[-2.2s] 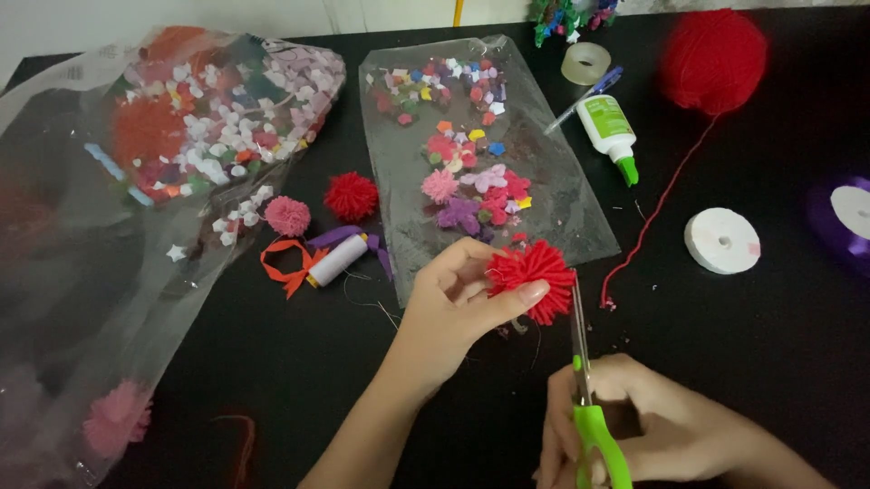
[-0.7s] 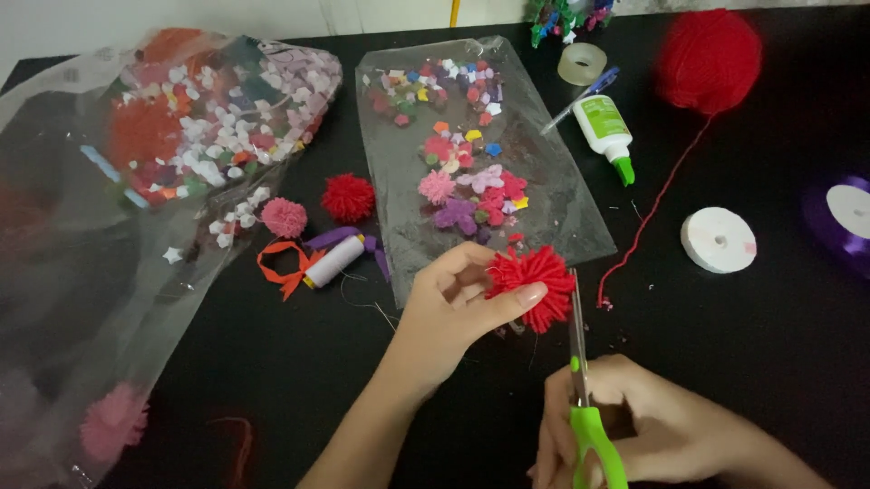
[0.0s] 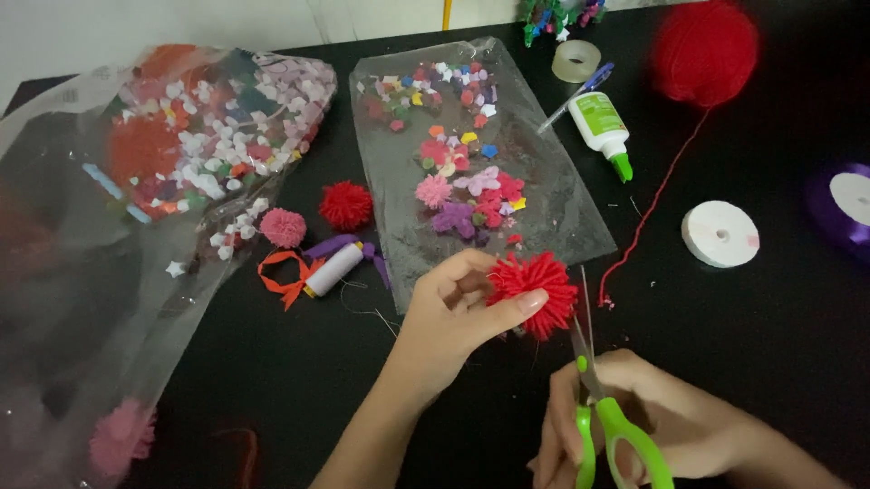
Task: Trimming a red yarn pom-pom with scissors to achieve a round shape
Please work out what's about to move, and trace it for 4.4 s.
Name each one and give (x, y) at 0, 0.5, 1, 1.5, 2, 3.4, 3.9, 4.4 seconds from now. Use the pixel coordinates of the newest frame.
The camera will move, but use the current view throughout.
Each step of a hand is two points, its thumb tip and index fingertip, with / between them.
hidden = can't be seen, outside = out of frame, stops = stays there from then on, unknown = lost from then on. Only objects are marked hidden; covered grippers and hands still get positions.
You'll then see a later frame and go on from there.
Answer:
red yarn pom-pom: (534, 291) (534, 291) (534, 287) (534, 290) (534, 289) (485, 243) (480, 248) (480, 250)
green-handled scissors: (591, 390) (584, 394) (600, 393) (589, 393) (595, 391) (559, 335) (558, 329) (556, 327)
left hand: (534, 303)/(522, 284) (535, 297)/(520, 285) (531, 294)/(523, 280) (533, 292)/(525, 284) (529, 292)/(527, 276) (488, 260)/(481, 235) (488, 262)/(483, 228) (486, 265)/(487, 228)
right hand: (612, 463)/(582, 457) (575, 482)/(575, 465) (629, 467)/(590, 458) (579, 477)/(586, 462) (602, 472)/(586, 455) (550, 406)/(544, 277) (561, 384)/(549, 283) (562, 380)/(544, 286)

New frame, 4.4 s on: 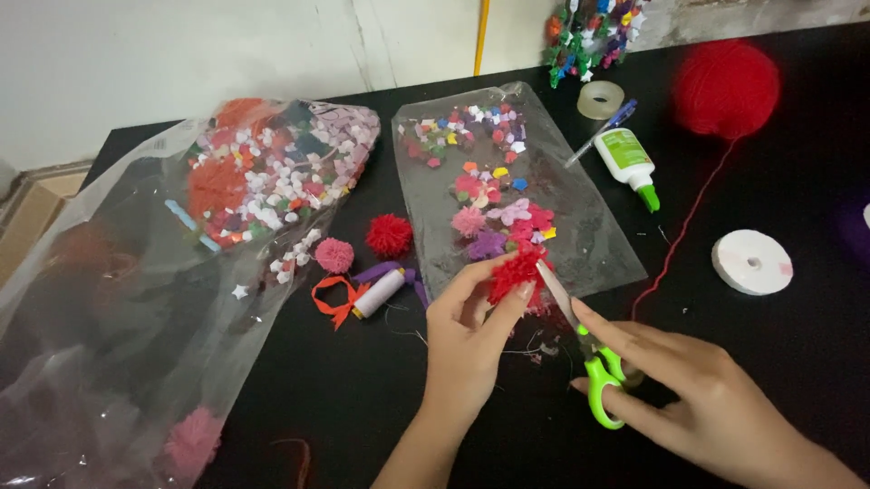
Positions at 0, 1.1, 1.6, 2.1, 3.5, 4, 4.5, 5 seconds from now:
green-handled scissors: (590, 348) (588, 335) (593, 328) (592, 325) (594, 325) (596, 327) (615, 311) (600, 331)
left hand: (524, 289)/(523, 256) (507, 275)/(517, 256) (505, 281)/(511, 252) (501, 288)/(512, 247) (513, 289)/(521, 251) (513, 291)/(522, 249) (515, 284)/(503, 259) (515, 294)/(509, 260)
right hand: (598, 399)/(578, 308) (601, 375)/(580, 313) (600, 379)/(587, 302) (605, 372)/(584, 303) (605, 372)/(585, 306) (596, 381)/(584, 304) (614, 359)/(607, 293) (605, 380)/(591, 306)

